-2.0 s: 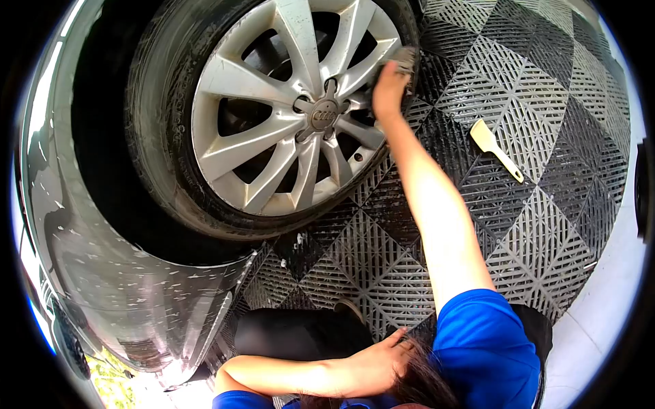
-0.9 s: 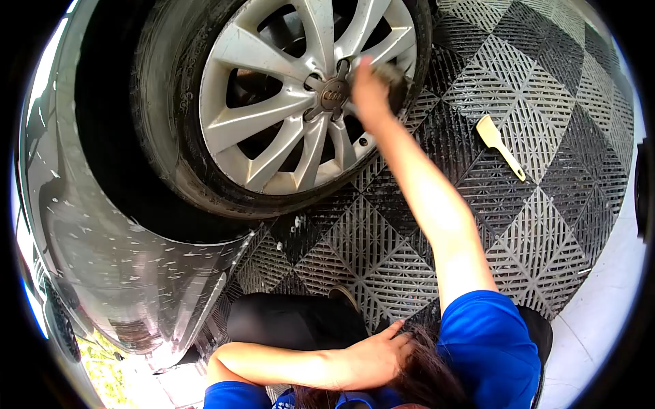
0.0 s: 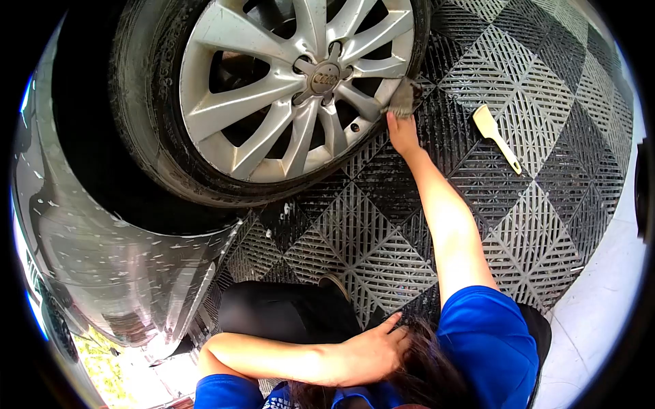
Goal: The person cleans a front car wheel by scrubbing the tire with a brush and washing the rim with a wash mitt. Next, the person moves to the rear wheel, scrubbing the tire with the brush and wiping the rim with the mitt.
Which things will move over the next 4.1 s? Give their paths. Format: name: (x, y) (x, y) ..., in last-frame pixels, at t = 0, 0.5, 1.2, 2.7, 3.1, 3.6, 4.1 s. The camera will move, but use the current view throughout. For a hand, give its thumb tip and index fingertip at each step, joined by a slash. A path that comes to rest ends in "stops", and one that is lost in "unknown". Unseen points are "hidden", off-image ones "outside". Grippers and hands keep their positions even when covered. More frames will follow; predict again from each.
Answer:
grey and black shaggy wash mitt: (403, 99) (388, 93) (367, 88) (345, 108) (353, 116) (364, 141) (358, 152)
left hand: (391, 363)/(404, 347) (394, 362)/(408, 348) (382, 374)/(400, 354) (380, 366)/(400, 342) (382, 364)/(397, 343) (378, 370)/(395, 345) (380, 369)/(398, 345)
right hand: (388, 110)/(389, 107) (377, 107)/(380, 105) (349, 60)/(337, 77) (335, 118)/(338, 119) (341, 121)/(345, 130) (360, 153)/(360, 165) (349, 163)/(348, 173)

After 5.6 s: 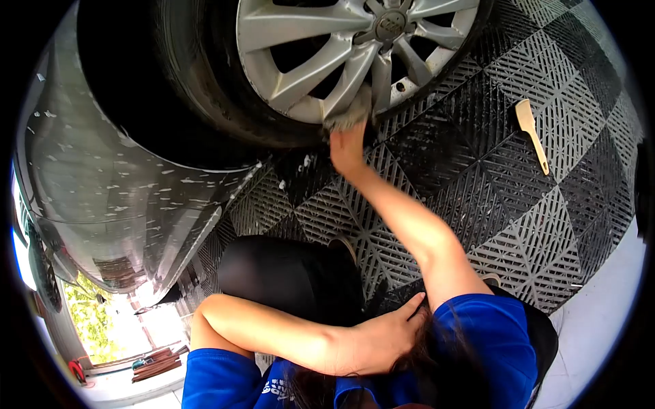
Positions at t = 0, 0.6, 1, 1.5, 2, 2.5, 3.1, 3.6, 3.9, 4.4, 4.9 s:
grey and black shaggy wash mitt: (350, 115) (342, 138) (376, 64) (332, 103) (306, 109) (317, 111) (333, 110) (343, 56) (293, 103) (330, 93) (418, 2)
left hand: (393, 360)/(415, 335) (391, 359)/(411, 343) (385, 360)/(402, 341) (390, 358)/(406, 339) (384, 357)/(398, 336) (386, 355)/(396, 338) (392, 354)/(411, 330) (383, 354)/(394, 330) (388, 356)/(402, 336) (402, 346)/(417, 331) (415, 319)/(419, 306)
right hand: (334, 130)/(338, 110) (322, 145)/(333, 123) (350, 81)/(358, 68) (305, 110)/(311, 91) (274, 123)/(288, 120) (275, 129)/(291, 126) (310, 138)/(323, 118) (326, 54)/(356, 50) (268, 118)/(297, 84) (325, 117)/(328, 86) (395, 13)/outside

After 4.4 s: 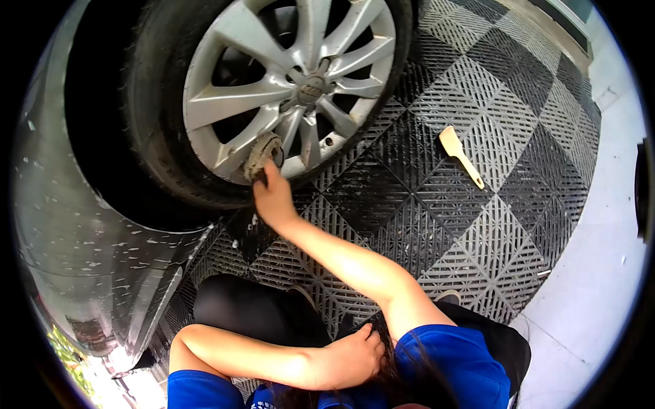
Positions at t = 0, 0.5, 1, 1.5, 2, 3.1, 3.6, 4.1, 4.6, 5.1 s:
grey and black shaggy wash mitt: (264, 157) (335, 65) (308, 91) (404, 132) (462, 149) hidden hidden hidden hidden hidden
cream long-handled tire brush: (460, 155) (460, 155) (460, 155) (460, 155) (458, 144) (205, 401) (100, 390) hidden hidden hidden
left hand: (366, 367)/(377, 352) (372, 341)/(374, 330) (360, 349)/(367, 334) (361, 335)/(365, 325) (367, 336)/(368, 329) unknown
right hand: (262, 179)/(262, 151) (311, 80)/(335, 56) (275, 112)/(288, 83) (417, 133)/(426, 126) (449, 158)/(452, 162) (172, 369)/(171, 356) (97, 386)/(101, 394) unknown

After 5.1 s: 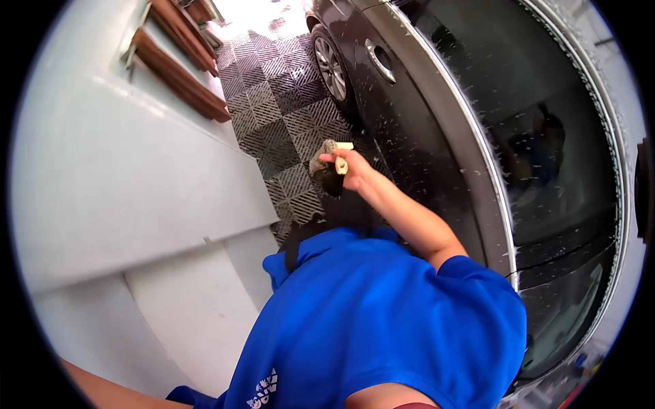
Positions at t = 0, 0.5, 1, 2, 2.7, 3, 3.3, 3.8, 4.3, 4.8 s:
grey and black shaggy wash mitt: (326, 169) (301, 68) (314, 52) (293, 97) stops
cream long-handled tire brush: (342, 156) (315, 44) (322, 36) (300, 97) (302, 30) (330, 70) (328, 56) (327, 102) (314, 84) (301, 46)
right hand: (334, 152)/(321, 157) (314, 44)/(304, 41) (328, 40)/(327, 35) (297, 93)/(297, 91) (311, 41)/(314, 36) (333, 78)/(339, 77) (331, 69)/(336, 67) (328, 106)/(328, 106) (314, 87)/(314, 86) (301, 51)/(301, 48)

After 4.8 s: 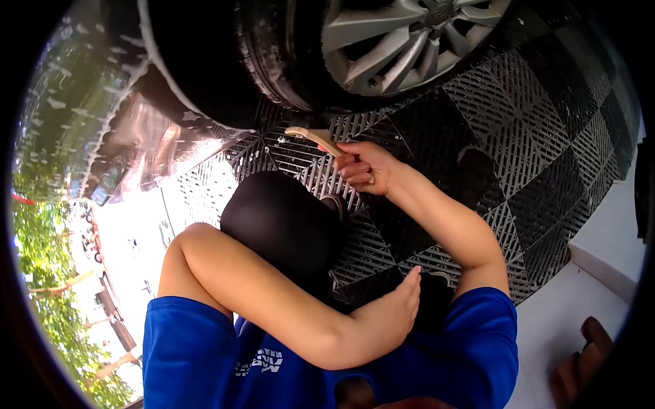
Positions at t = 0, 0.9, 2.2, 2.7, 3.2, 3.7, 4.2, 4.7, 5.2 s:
cream long-handled tire brush: (325, 143) hidden hidden outside (529, 18) (533, 18) (481, 62) (412, 104) (344, 138)
left hand: (390, 324)/(413, 301) (383, 318)/(402, 297) (407, 308)/(420, 286) (397, 311)/(413, 289) (396, 298)/(415, 279) (399, 299)/(419, 278) (409, 295)/(427, 273) (404, 308)/(420, 286) (401, 307)/(418, 284)

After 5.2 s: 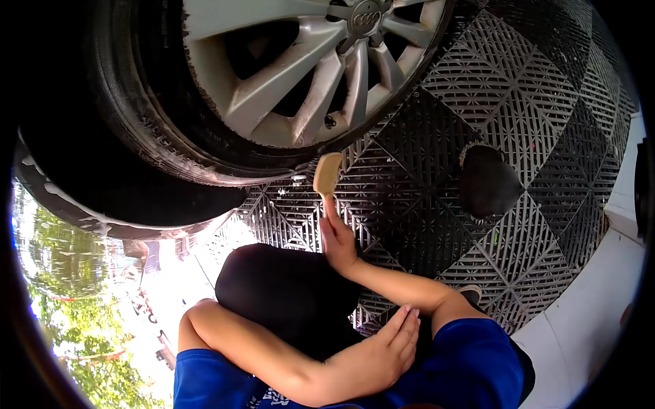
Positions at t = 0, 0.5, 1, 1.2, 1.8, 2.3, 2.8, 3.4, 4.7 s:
cream long-handled tire brush: (326, 187) (380, 144) (154, 31) hidden (277, 192) (322, 182) (161, 213) hidden (541, 130)
left hand: (394, 361)/(413, 335) (377, 371)/(396, 344) (382, 383)/(400, 353) (387, 382)/(404, 354) (393, 378)/(415, 353) (393, 377)/(414, 354) (391, 371)/(411, 349) (388, 368)/(406, 341) (380, 360)/(402, 336)
right hand: (330, 211)/(339, 186) (380, 170)/(381, 151) (239, 94)/(230, 32) outside (332, 176)/(295, 184) (369, 171)/(342, 171) (247, 184)/(198, 189) unknown

